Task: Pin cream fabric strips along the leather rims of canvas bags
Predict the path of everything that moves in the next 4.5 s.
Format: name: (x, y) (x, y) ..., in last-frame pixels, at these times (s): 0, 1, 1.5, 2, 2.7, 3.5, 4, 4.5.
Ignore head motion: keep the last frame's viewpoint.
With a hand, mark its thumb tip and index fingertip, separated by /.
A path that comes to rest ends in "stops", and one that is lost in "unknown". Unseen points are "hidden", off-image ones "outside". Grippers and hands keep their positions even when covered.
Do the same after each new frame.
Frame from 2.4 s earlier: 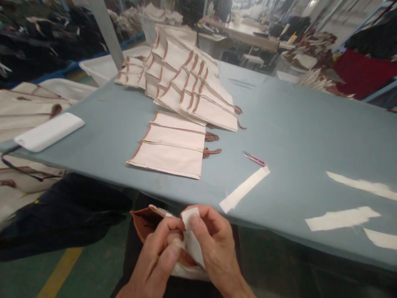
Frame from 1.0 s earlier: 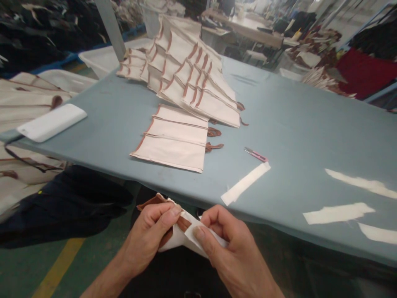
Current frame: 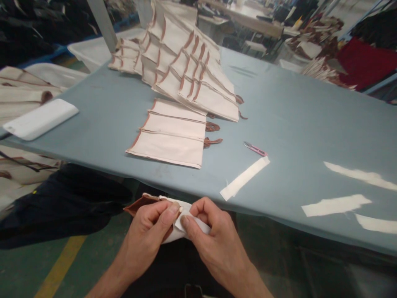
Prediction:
cream canvas bag with brown leather rim: (164, 219) (172, 224) (177, 228) (168, 218) (171, 228) (167, 252) (164, 250) (172, 251)
left hand: (179, 205)/(172, 231) (176, 223)/(186, 232) (177, 211)/(178, 232) (172, 213)/(168, 225) (173, 206)/(173, 214) (168, 230)/(171, 240) (157, 239)/(169, 242) (153, 238)/(179, 227)
right hand: (184, 216)/(191, 226) (180, 217)/(187, 226) (179, 216)/(186, 228) (176, 226)/(178, 225) (212, 269)/(212, 266) (164, 249)/(181, 231) (179, 234)/(180, 240) (179, 232)/(180, 233)

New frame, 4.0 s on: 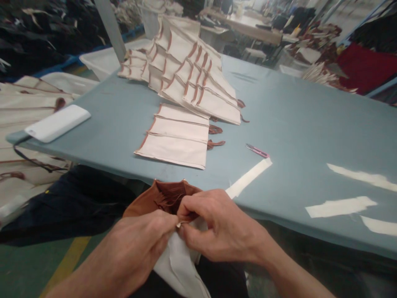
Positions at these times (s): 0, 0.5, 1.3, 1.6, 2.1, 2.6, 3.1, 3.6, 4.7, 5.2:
cream canvas bag with brown leather rim: (174, 242) (181, 243) (173, 242) (176, 244) (171, 242) (172, 244) (171, 245) (168, 245) stops
left hand: (167, 232)/(178, 235) (162, 232)/(187, 221) (168, 234)/(155, 245) (179, 228)/(163, 246) unknown
right hand: (187, 227)/(188, 232) (188, 225)/(188, 227) (184, 228)/(185, 238) (190, 231)/(187, 240) (195, 198)/(191, 209) (186, 224)/(193, 239) (185, 226)/(190, 225) (171, 230)/(188, 226) (172, 222)/(180, 224) (177, 215)/(180, 223)

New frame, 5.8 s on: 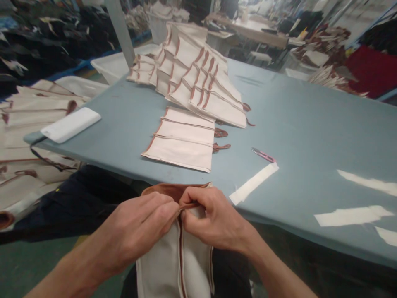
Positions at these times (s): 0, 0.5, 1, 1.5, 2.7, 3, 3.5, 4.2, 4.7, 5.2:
cream canvas bag with brown leather rim: (176, 247) (180, 246) (177, 244) (176, 247) (173, 231) (164, 236) (158, 236) (197, 230) (192, 233) (191, 236)
left hand: (174, 215)/(177, 223) (174, 223)/(183, 220) (173, 214)/(167, 231) (182, 208)/(171, 226) (172, 232)/(157, 253) (160, 222)/(140, 249) (149, 194)/(135, 217) (163, 197)/(173, 199) (185, 213)/(184, 219) (175, 210)/(182, 220)
right hand: (187, 216)/(188, 219) (187, 217)/(188, 218) (191, 220)/(191, 226) (190, 216)/(194, 224) (202, 195)/(193, 188) (184, 186)/(178, 204) (186, 204)/(186, 204) (205, 206)/(215, 211) (194, 214)/(201, 213) (192, 217)/(198, 218)

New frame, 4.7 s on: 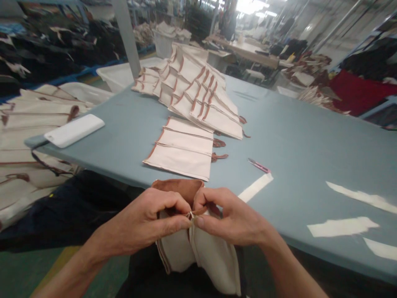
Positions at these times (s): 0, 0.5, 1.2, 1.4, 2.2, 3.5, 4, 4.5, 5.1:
cream canvas bag with brown leather rim: (194, 240) (193, 244) (192, 239) (192, 237) (177, 237) (189, 240) (189, 241) (189, 244) (186, 241)
left hand: (187, 220)/(186, 227) (177, 218)/(184, 228) (180, 222)/(187, 235) (181, 219)/(186, 232) (181, 225)/(179, 240) (182, 213)/(180, 226) (177, 214)/(183, 224) (170, 220)/(184, 225) (179, 219)/(181, 233)
right hand: (196, 221)/(203, 221) (194, 224)/(200, 226) (195, 221)/(194, 224) (193, 217)/(192, 226) (201, 218)/(194, 222) (191, 215)/(194, 217) (193, 217)/(193, 221) (192, 224)/(192, 223) (199, 224)/(199, 228)

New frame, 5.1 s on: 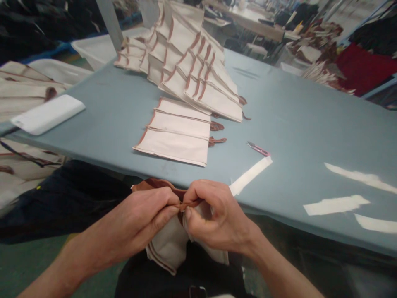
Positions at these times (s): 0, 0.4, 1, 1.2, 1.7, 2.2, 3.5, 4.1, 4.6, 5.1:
cream canvas bag with brown leather rim: (180, 230) (174, 234) (184, 249) (186, 246) (202, 247) (198, 237) (198, 242) (197, 247) (196, 241) (197, 243)
left hand: (172, 208)/(175, 222) (170, 200)/(168, 223) (179, 233)/(162, 261) (180, 231)/(166, 259) unknown
right hand: (194, 212)/(194, 216) (187, 212)/(189, 217) (183, 264)/(190, 239) (188, 240)/(190, 216) (210, 176)/(184, 207) (228, 233)/(228, 226) (200, 220)/(202, 225) (199, 221)/(203, 227) (198, 218)/(202, 225) (197, 218)/(201, 224)

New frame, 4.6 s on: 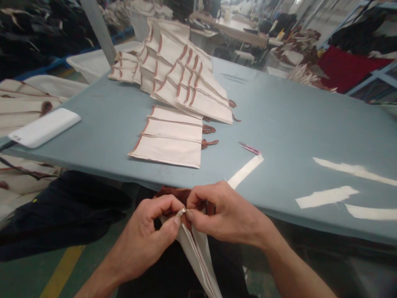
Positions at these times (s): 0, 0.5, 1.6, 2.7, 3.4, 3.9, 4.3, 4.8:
cream canvas bag with brown leather rim: (189, 237) (190, 239) (189, 242) (189, 246) (191, 245) (190, 240) stops
left hand: (181, 216)/(181, 232) (182, 216)/(183, 234) (182, 223)/(182, 239) (179, 229)/(182, 244) (176, 218)/(178, 229) (170, 225)/(184, 223) (169, 222)/(190, 217) (179, 218)/(179, 235)
right hand: (190, 215)/(194, 221) (190, 216)/(194, 221) (197, 211)/(193, 219) (194, 219)/(193, 228) (190, 223)/(193, 223) (192, 223)/(192, 225) (190, 220)/(190, 219) (200, 225)/(201, 229)

